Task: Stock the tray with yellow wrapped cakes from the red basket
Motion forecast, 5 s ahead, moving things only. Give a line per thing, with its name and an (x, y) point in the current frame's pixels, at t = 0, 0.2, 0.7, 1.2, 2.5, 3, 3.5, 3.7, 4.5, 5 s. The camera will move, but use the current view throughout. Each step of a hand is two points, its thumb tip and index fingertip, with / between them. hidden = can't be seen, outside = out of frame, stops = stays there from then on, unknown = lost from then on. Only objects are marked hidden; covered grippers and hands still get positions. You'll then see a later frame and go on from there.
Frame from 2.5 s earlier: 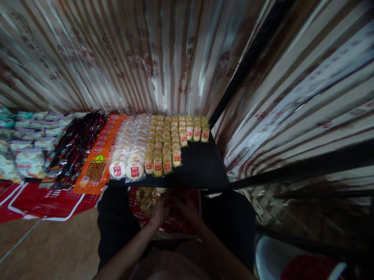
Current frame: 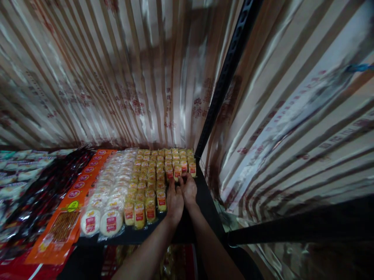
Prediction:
yellow wrapped cake: hidden hidden hidden hidden hidden hidden hidden hidden (187, 237) (191, 192)
left hand: (177, 187)/(173, 179) (177, 187)/(173, 179) (177, 186)/(174, 179) (180, 198)/(180, 189) unknown
right hand: (181, 177)/(181, 176) (181, 177)/(181, 177) (179, 179)/(178, 178) (181, 187)/(179, 186) unknown

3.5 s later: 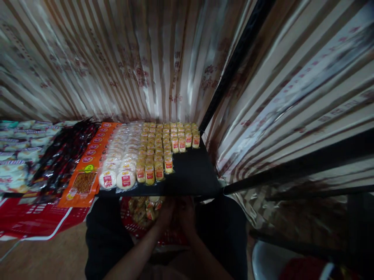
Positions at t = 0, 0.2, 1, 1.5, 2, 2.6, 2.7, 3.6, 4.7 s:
yellow wrapped cake: hidden hidden (193, 191) (197, 158) (195, 144) (191, 143) stops
left hand: (173, 203)/(177, 199) (171, 208)/(174, 199) (189, 200)/(192, 195) (196, 172)/(194, 164) (196, 153)/(193, 149) (194, 153)/(193, 148) (192, 154)/(193, 148) (193, 158)/(193, 153) unknown

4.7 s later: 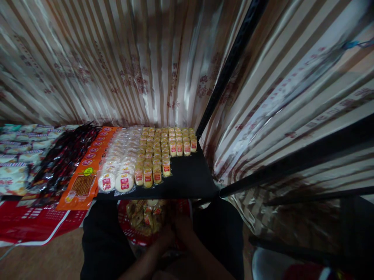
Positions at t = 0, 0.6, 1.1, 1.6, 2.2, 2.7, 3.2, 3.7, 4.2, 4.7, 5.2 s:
yellow wrapped cake: hidden hidden (177, 219) (182, 206) (189, 201) (192, 195) (191, 191) (195, 165) (201, 149) (198, 147) (195, 145)

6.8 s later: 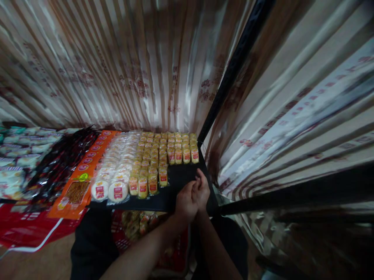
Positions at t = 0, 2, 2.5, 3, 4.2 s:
yellow wrapped cake: hidden hidden (156, 228) (159, 230) (176, 163)
left hand: (193, 192)/(197, 183) (157, 238)/(158, 229) (148, 227)/(151, 226) (159, 224)/(155, 236) (182, 183)/(177, 172)
right hand: (197, 180)/(198, 170) (159, 239)/(151, 227) (170, 230)/(163, 220) (163, 242)/(161, 225) (177, 167)/(178, 163)

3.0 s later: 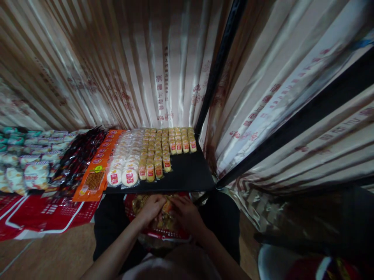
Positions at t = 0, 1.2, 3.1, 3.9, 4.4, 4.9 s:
yellow wrapped cake: (167, 205) (178, 152) (174, 153) stops
left hand: (168, 197)/(165, 207) (183, 166)/(179, 159) (183, 204)/(181, 192) (154, 201)/(155, 205) (157, 201)/(155, 202) unknown
right hand: (171, 212)/(169, 200) (179, 155)/(179, 153) (179, 195)/(174, 190) unknown

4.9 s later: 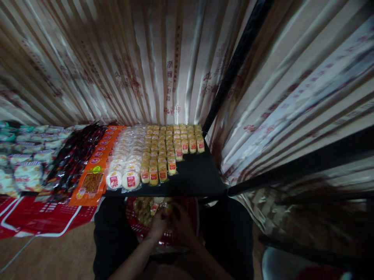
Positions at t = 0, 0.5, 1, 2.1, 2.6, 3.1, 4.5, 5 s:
yellow wrapped cake: (168, 210) (184, 200) (197, 172) (188, 149) (186, 150) stops
right hand: (173, 213)/(171, 204) (191, 208)/(189, 199) (199, 180)/(199, 173) (190, 158)/(189, 156) (189, 161)/(186, 155) (190, 165)/(187, 159) unknown

